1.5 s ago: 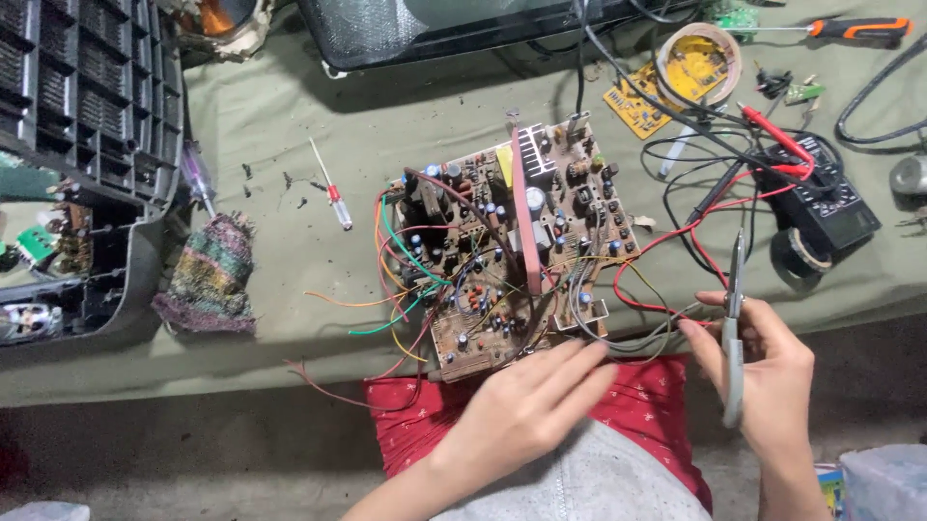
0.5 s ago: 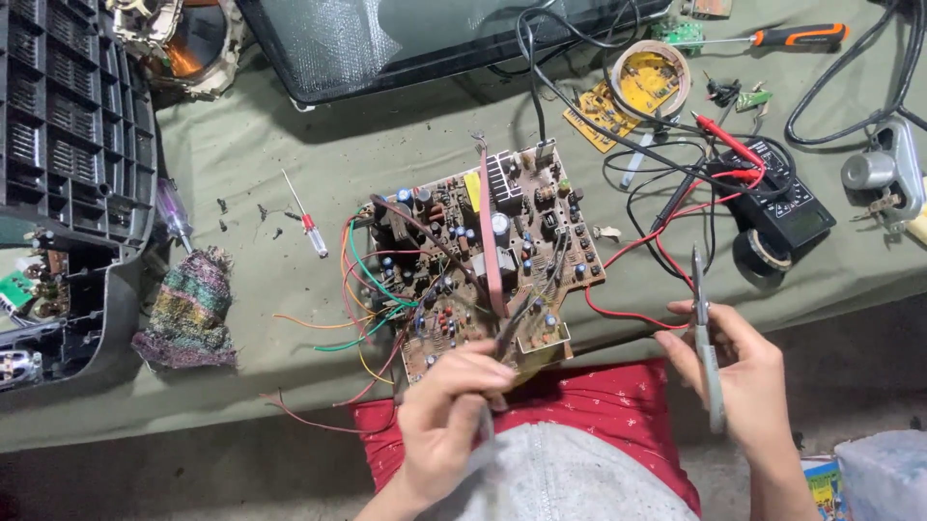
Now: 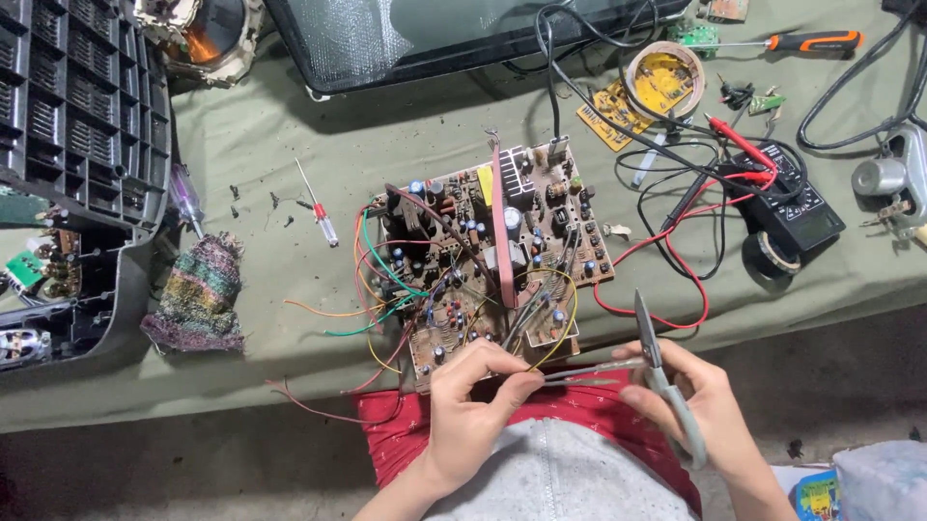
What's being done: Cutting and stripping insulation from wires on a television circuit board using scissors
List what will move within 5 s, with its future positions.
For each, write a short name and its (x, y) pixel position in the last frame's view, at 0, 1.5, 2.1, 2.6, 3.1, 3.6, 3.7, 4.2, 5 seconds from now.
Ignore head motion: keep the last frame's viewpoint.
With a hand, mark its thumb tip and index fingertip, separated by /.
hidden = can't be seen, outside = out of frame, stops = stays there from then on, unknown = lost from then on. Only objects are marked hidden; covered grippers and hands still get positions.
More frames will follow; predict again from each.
grey-handled scissors: (660, 379) (648, 431) (637, 444) (622, 449) (608, 460) (585, 447) stops
grey insulated wire: (558, 375) (560, 396) (559, 395) (539, 397) (518, 367) (518, 369) (518, 370) (524, 373) (518, 366)
grey insulated wire: (572, 384) (550, 408) stops
left hand: (537, 382)/(529, 379) (548, 408)/(554, 387) (549, 408)/(554, 381) (533, 398)/(532, 378) (515, 382)/(531, 370) (516, 384)/(534, 371) (517, 384)/(533, 372) (527, 390)/(529, 380) (516, 386)/(511, 365)
right hand: (623, 400)/(618, 356) (659, 476)/(601, 396) (628, 511)/(596, 410) (612, 499)/(588, 442) (628, 482)/(569, 469) (648, 443)/(559, 489) (648, 441)/(559, 488) (660, 434)/(554, 484) (648, 428)/(571, 496)

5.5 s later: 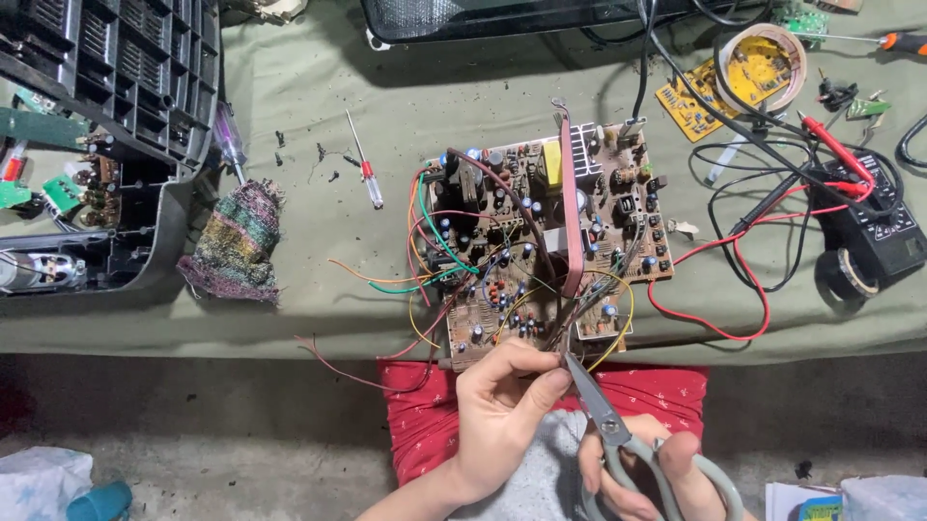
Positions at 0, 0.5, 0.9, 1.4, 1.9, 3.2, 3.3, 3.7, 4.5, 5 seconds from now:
grey-handled scissors: (624, 446) (623, 443) (622, 441) (618, 441) (633, 448) (610, 449) (610, 449) (612, 452) (753, 268) (697, 199)
grey insulated wire: (562, 359) (561, 355) (564, 353) (563, 354) (564, 366) (554, 366) (555, 365) (556, 364) (570, 313) (604, 355)
left hand: (562, 382)/(558, 366) (557, 375)/(558, 360) (567, 380)/(567, 367) (570, 384)/(569, 367) (543, 380)/(548, 366) (557, 392)/(557, 372) (557, 392)/(558, 372) (547, 392)/(558, 377) (557, 339)/(550, 314) (593, 371)/(599, 362)
right hand: (695, 439)/(593, 489) (694, 437)/(593, 488) (693, 434)/(592, 484) (685, 436)/(586, 477) (681, 464)/(596, 480) (692, 462)/(570, 476) (691, 462)/(571, 476) (668, 468)/(576, 484) (732, 304)/(784, 263) (670, 332)/(667, 292)

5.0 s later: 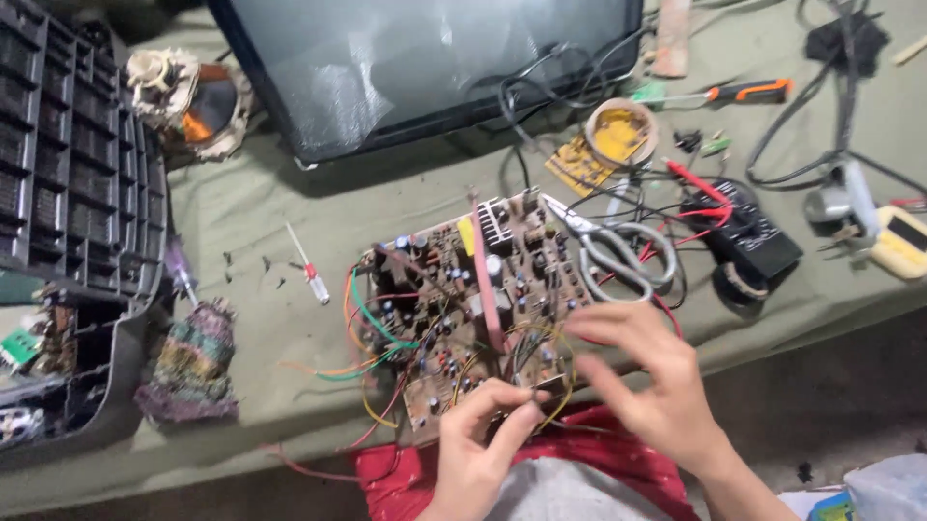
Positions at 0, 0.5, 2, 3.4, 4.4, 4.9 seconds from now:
grey insulated wire: (539, 398) (524, 400) (522, 408) (493, 426) (494, 417) (493, 426)
left hand: (531, 415)/(535, 405) (511, 409)/(511, 397) (505, 450)/(519, 415) (490, 430)/(456, 429) (494, 429)/(464, 430) (490, 435)/(453, 427)
right hand: (583, 366)/(570, 331) (548, 411)/(537, 399) (530, 434)/(525, 397) (502, 446)/(501, 440) (502, 443)/(498, 424) (506, 443)/(500, 440)

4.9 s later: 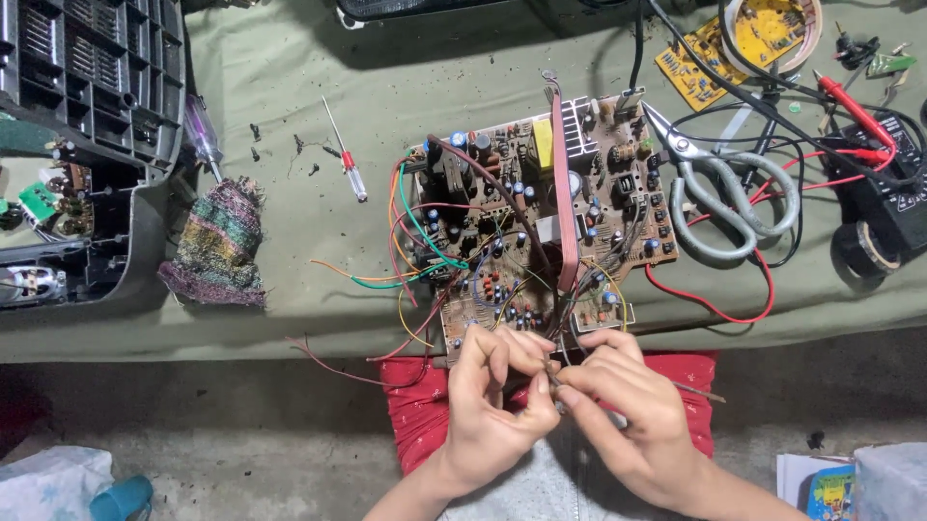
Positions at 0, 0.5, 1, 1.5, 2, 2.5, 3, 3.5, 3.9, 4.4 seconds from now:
grey-handled scissors: (704, 169) (704, 169) (720, 167) (721, 198) (721, 390) (623, 437) (613, 437) (613, 441) (617, 448) (609, 454)
grey insulated wire: (552, 378) (566, 377) (564, 372) (552, 368) (547, 355) (555, 342) (563, 343) (576, 353) (584, 364) (570, 369)
left hand: (545, 386)/(508, 373) (562, 390)/(566, 358) (551, 375)/(553, 365) (544, 371)/(546, 353) (536, 356)/(537, 325) (543, 353)/(547, 327) (553, 361)/(554, 335) (568, 379)/(569, 355) (576, 393)/(578, 375) (563, 391)/(566, 375)
right hand: (565, 398)/(557, 394) (583, 395)/(573, 409) (721, 227)/(748, 190) (737, 242)/(783, 220) (705, 475)/(699, 454) (736, 458)/(605, 459) (723, 467)/(584, 461) (704, 466)/(598, 453) (621, 451)/(608, 493) (628, 487)/(615, 504)

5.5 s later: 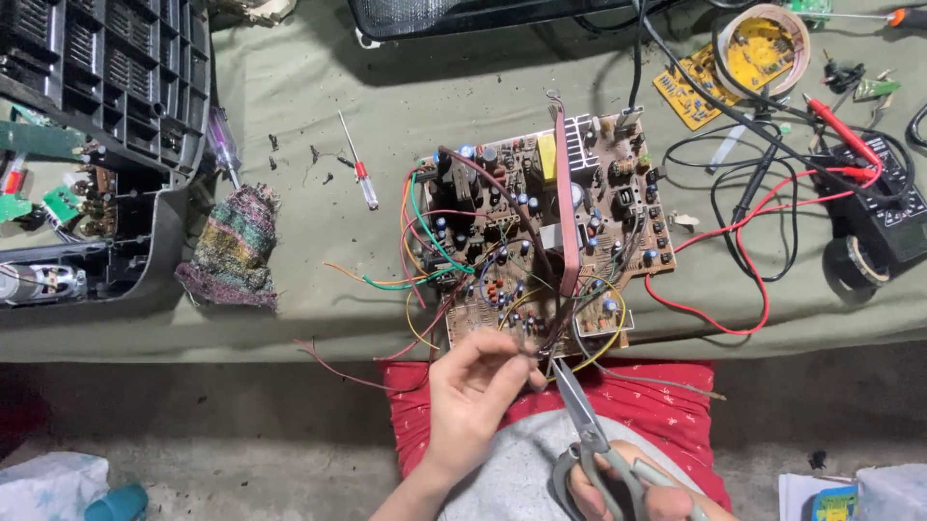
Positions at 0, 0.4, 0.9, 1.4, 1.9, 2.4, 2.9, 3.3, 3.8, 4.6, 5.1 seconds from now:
grey-handled scissors: hidden hidden (594, 456) (602, 455) (600, 458) (594, 455) (600, 461) (743, 260) (701, 209) stops
grey insulated wire: (532, 356) (544, 361) (551, 371) (566, 368) (567, 369) (547, 361) (513, 348) (554, 373) (561, 374) (579, 396) (567, 385)
left hand: (522, 371)/(520, 349) (540, 379)/(542, 362) (546, 393)/(549, 376) (556, 396)/(570, 371) (560, 404)/(573, 386) (527, 394)/(547, 360) (514, 362)/(519, 339) (552, 391)/(543, 371) (562, 396)/(550, 373) (580, 409)/(573, 381) (572, 415)/(566, 399)

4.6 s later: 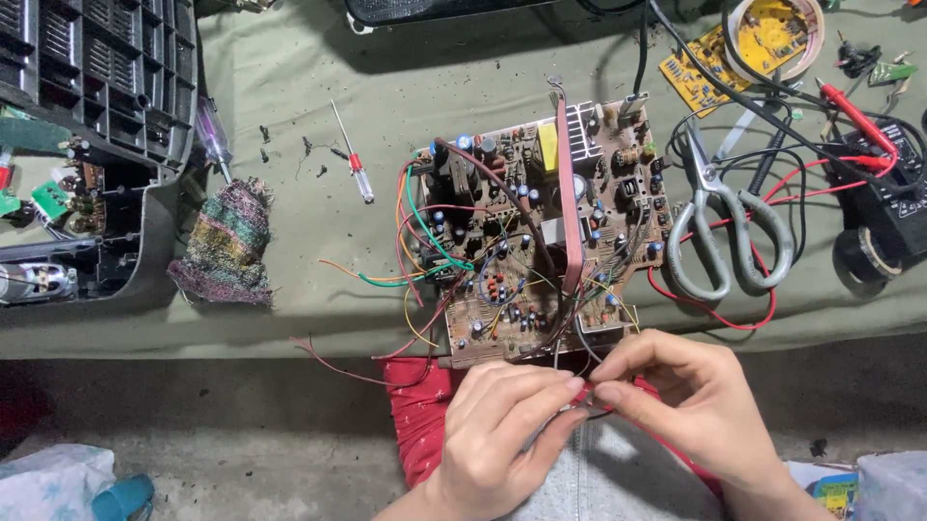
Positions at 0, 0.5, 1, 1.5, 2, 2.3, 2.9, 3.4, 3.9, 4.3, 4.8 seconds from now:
grey insulated wire: (582, 398) (571, 387) (577, 403) (568, 384) (554, 381) (549, 386) (546, 388) (547, 388) (558, 385) stops
left hand: (583, 413)/(576, 385) (575, 418)/(569, 403) (569, 420)/(525, 399) (554, 406)/(511, 381) (541, 391)/(495, 384) (537, 396)/(502, 343) (542, 386)/(536, 356) (536, 391)/(537, 360) (541, 398)/(544, 356) (554, 398)/(556, 355) (553, 396)/(553, 358)
right hand: (604, 396)/(605, 389) (595, 399)/(586, 389) (589, 403)/(593, 397) (585, 382)/(580, 378) (574, 404)/(565, 399) (566, 407)/(556, 401) (558, 408)/(549, 402) (564, 408)/(552, 404) (562, 409)/(558, 388) (569, 412)/(560, 409) (569, 412)/(557, 414)

